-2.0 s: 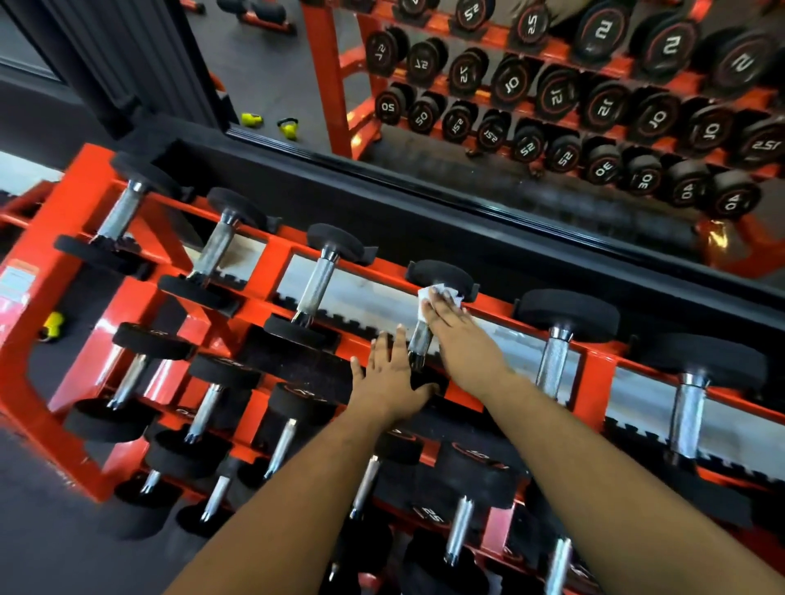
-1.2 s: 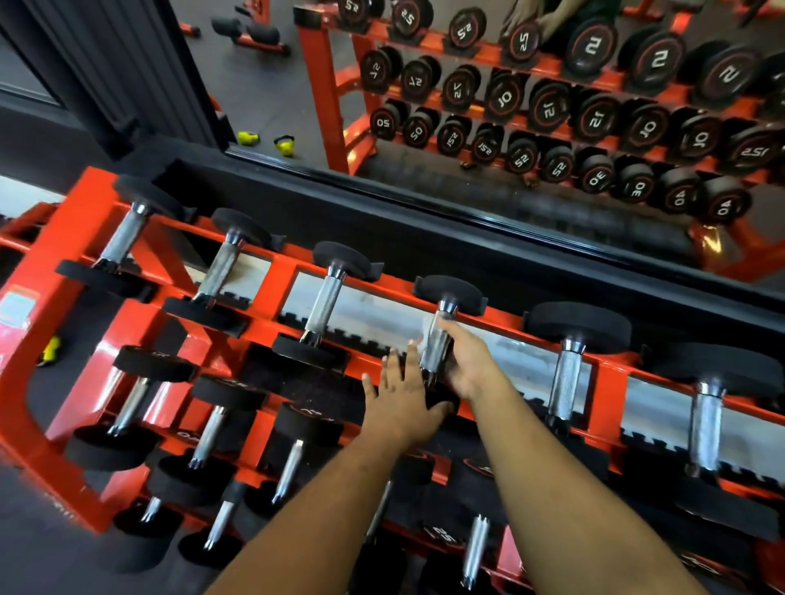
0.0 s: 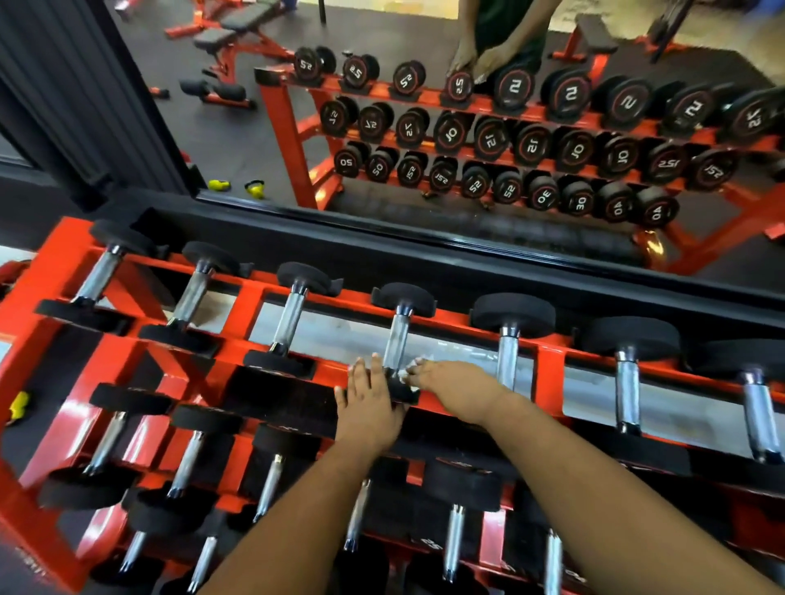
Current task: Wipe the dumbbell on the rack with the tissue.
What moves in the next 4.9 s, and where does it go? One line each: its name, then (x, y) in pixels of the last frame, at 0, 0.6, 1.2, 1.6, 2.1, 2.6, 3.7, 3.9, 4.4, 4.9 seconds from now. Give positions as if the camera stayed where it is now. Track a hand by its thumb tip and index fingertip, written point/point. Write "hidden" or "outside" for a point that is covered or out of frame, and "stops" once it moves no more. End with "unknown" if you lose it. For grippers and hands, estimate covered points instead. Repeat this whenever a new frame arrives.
white tissue: (410, 372) (508, 373) (500, 376) (500, 382) (507, 348) (501, 374) (515, 355) stops
left hand: (406, 400)/(369, 352) (473, 412)/(450, 378) (538, 423)/(474, 378) stops
right hand: (429, 379)/(401, 364) (548, 390)/(506, 359) (525, 396)/(490, 375) (524, 399)/(486, 388) (538, 371)/(498, 347) (525, 388)/(490, 368) (517, 358)/(505, 361) (519, 354)/(507, 366) (503, 332)/(499, 337) (500, 331)/(495, 343)

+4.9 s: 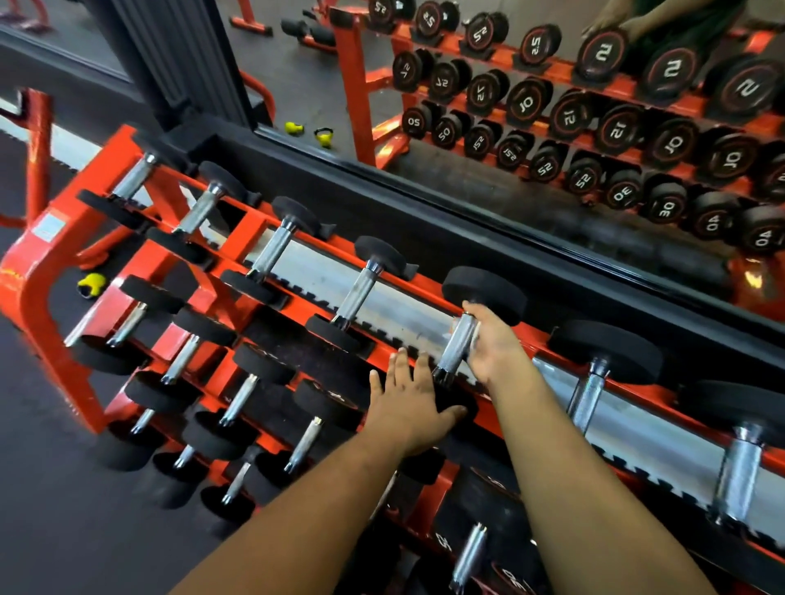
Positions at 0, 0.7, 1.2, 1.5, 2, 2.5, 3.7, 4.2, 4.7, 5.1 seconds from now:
white tissue: (467, 341) (454, 336) (466, 349) (457, 360) (460, 347) (455, 327) (442, 342) (453, 333) (458, 329) (467, 314)
right hand: (458, 307)/(453, 319) (453, 306)/(452, 314) (448, 314)/(449, 323) (442, 331)/(439, 340) (466, 344)/(457, 338) (474, 341)/(461, 307) (456, 378)/(430, 361) (489, 358)/(450, 334) (454, 365)/(427, 344) (491, 352)/(455, 313)

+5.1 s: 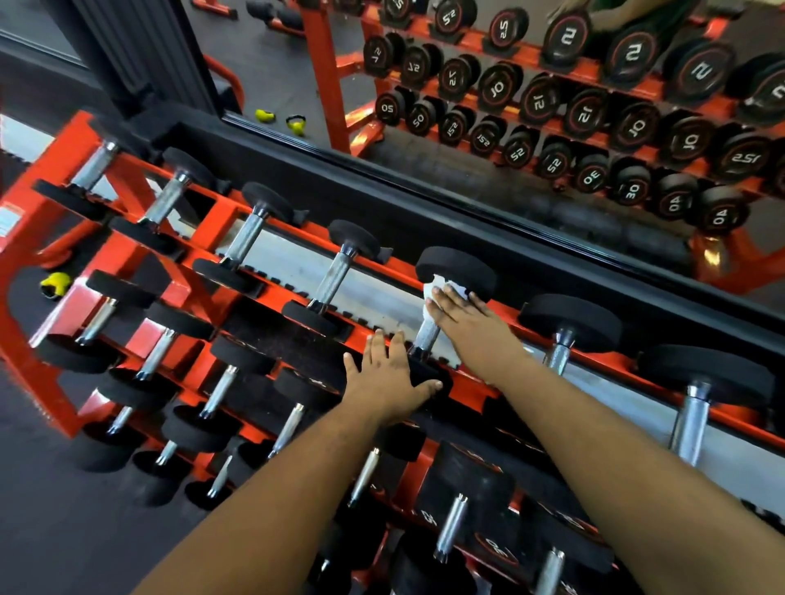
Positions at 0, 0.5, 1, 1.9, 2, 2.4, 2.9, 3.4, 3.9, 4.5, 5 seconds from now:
white tissue: (440, 292) (440, 294) (436, 329) (435, 292) (431, 300) (427, 349) (561, 385) (565, 396) (538, 392) (554, 359) (538, 391)
left hand: (439, 376)/(396, 325) (437, 377)/(396, 325) (438, 377)/(397, 326) (437, 377)/(396, 326) (438, 376)/(396, 326) (439, 378)/(396, 327) (491, 423)/(432, 359) (578, 456)/(508, 387) (581, 454)/(499, 383) stops
right hand: (465, 328)/(429, 292) (440, 315)/(441, 289) (445, 316)/(425, 314) (458, 311)/(439, 287) (454, 318)/(425, 290) (452, 366)/(424, 352) (578, 406)/(560, 372) (584, 418)/(565, 384) (562, 408)/(528, 387) (579, 383)/(543, 352) (562, 423)/(526, 397)

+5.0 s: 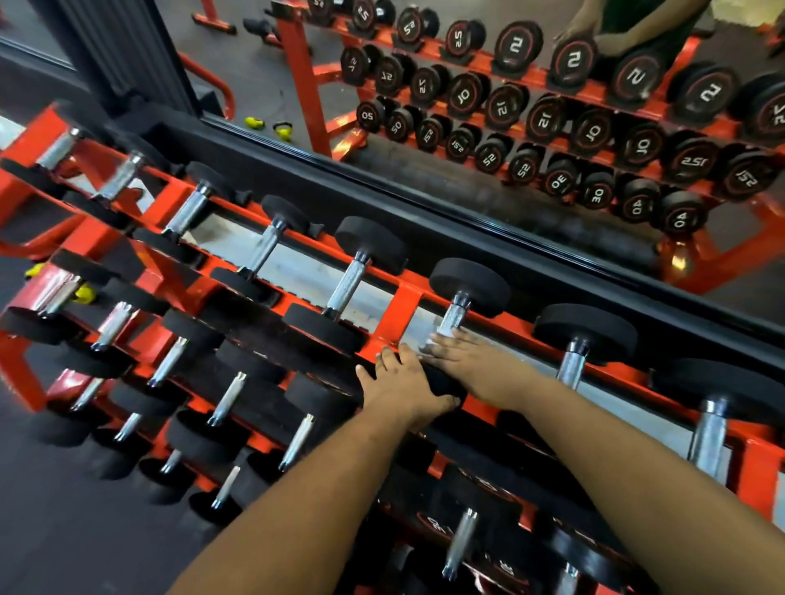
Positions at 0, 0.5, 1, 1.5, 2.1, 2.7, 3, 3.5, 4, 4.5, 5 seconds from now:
white tissue: (432, 345) (429, 347) (442, 320) (450, 326) (458, 329) (440, 316) (434, 347) (444, 307) (436, 334) (435, 354) (458, 344)
right hand: (452, 373)/(421, 351) (449, 364)/(421, 347) (468, 331)/(434, 305) (461, 333)/(457, 320) (456, 304)/(448, 309) (447, 297)/(433, 311) (430, 342)/(425, 347) (463, 345)/(436, 309) (444, 362)/(416, 347) (460, 370)/(426, 358) (456, 328)/(451, 323)

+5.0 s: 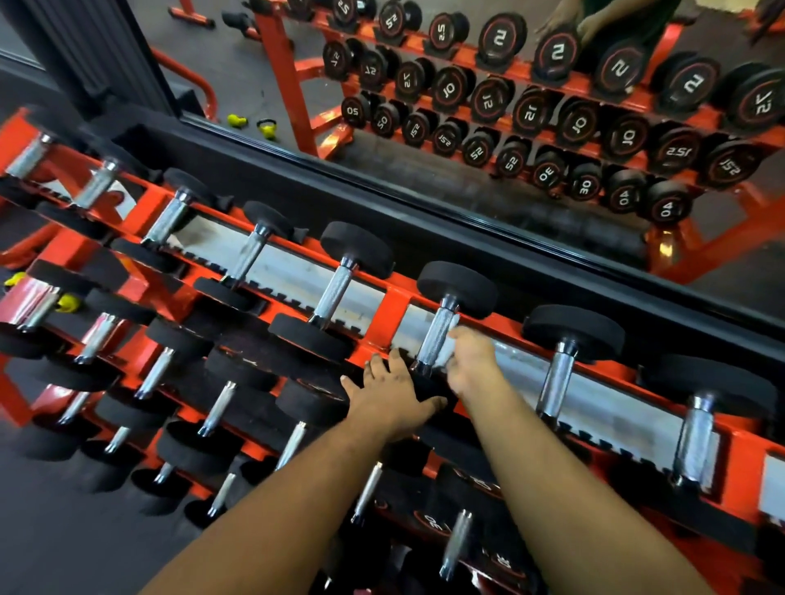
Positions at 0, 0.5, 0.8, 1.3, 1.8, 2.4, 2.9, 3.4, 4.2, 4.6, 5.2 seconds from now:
white tissue: (448, 348) (441, 343) (447, 329) (429, 348) (444, 351) (444, 359) (440, 322) (480, 391) outside outside outside
left hand: (446, 394)/(390, 344) (445, 394)/(391, 344) (445, 394)/(389, 344) (446, 395)/(390, 345) (447, 394)/(390, 344) (446, 394)/(390, 344) (446, 395)/(392, 344) (443, 406)/(391, 348) (460, 569)/(455, 587) outside outside
right hand: (445, 332)/(439, 328) (430, 313)/(429, 322) (438, 297)/(431, 308) (426, 335)/(416, 345) (434, 323)/(428, 326) (435, 354)/(424, 352) (443, 351)/(415, 326) (493, 392)/(468, 366) outside outside outside

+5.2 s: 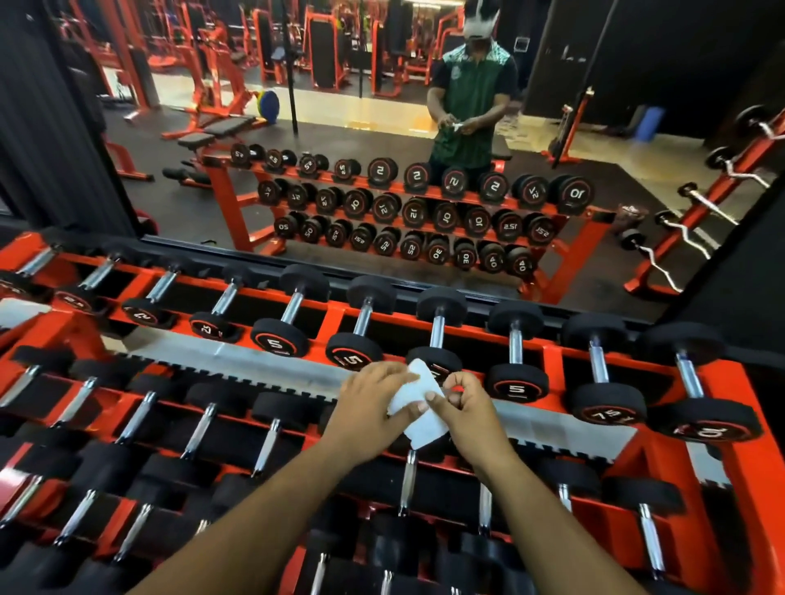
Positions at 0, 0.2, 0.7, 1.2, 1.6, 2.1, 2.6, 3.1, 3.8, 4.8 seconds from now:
white tissue: (420, 404) (457, 412) (474, 397) (446, 384) (446, 386) (466, 377) (447, 322) (433, 333) (432, 328) (444, 333)
left hand: (422, 401)/(416, 374) (458, 408)/(459, 400) (474, 390)/(470, 387) (430, 366)/(435, 374) (439, 365)/(439, 376) (456, 359)/(459, 367) (457, 354)/(421, 335) stops
right hand: (430, 393)/(439, 389) (468, 398)/(475, 388) (489, 392)/(483, 383) (458, 385)/(458, 386) (446, 366)/(440, 366) (468, 374)/(460, 370) (458, 325)/(446, 313) (457, 336)/(431, 330) (458, 341)/(432, 323) (446, 340)/(442, 328)

